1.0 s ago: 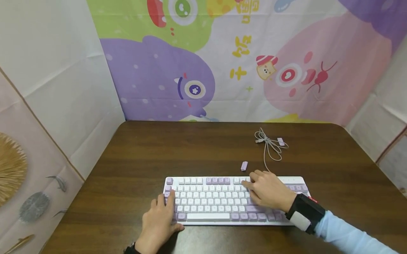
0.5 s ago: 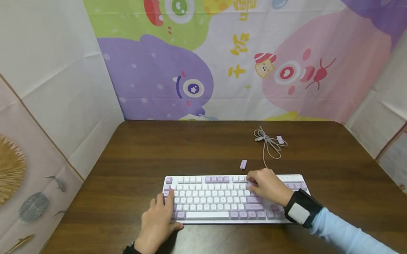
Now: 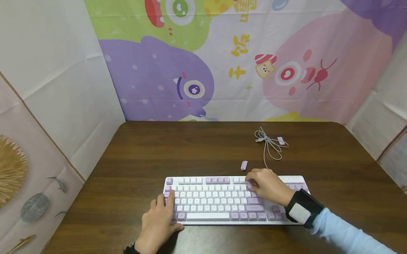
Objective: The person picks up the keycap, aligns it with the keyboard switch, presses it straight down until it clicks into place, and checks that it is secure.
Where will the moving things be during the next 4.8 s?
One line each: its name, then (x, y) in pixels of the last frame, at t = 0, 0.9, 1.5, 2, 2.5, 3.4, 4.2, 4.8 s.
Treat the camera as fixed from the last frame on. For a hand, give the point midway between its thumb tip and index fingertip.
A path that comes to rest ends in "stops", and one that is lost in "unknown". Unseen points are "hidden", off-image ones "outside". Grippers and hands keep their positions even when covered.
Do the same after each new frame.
left hand: (178, 206) (242, 190) (242, 192) (241, 191) (244, 192) (243, 197) (193, 201) (177, 204)
right hand: (244, 181) (246, 181) (251, 182) (251, 183) (253, 186) (252, 193) (248, 194) (244, 175)

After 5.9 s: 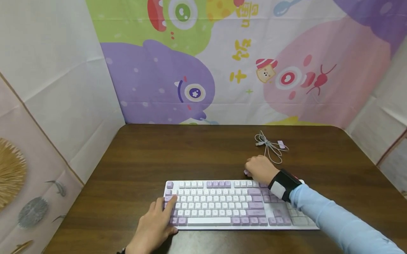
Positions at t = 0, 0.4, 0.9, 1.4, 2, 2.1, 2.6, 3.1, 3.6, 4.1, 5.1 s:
purple numpad plus keycap: (246, 171) (272, 172) (305, 190) (308, 197) stops
right hand: (246, 169) (265, 171) (296, 188) (300, 197) stops

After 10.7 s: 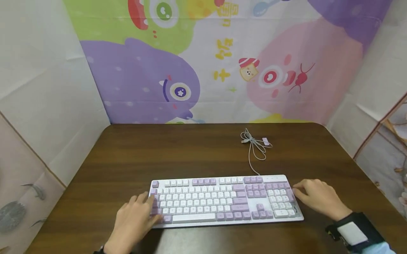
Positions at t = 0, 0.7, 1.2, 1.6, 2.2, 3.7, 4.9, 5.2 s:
purple numpad enter keycap: (265, 141) (265, 141) (265, 143) (276, 153) (288, 168) (298, 207) stops
right hand: (285, 186) (268, 145) (261, 147) (268, 153) (279, 166) (291, 198) stops

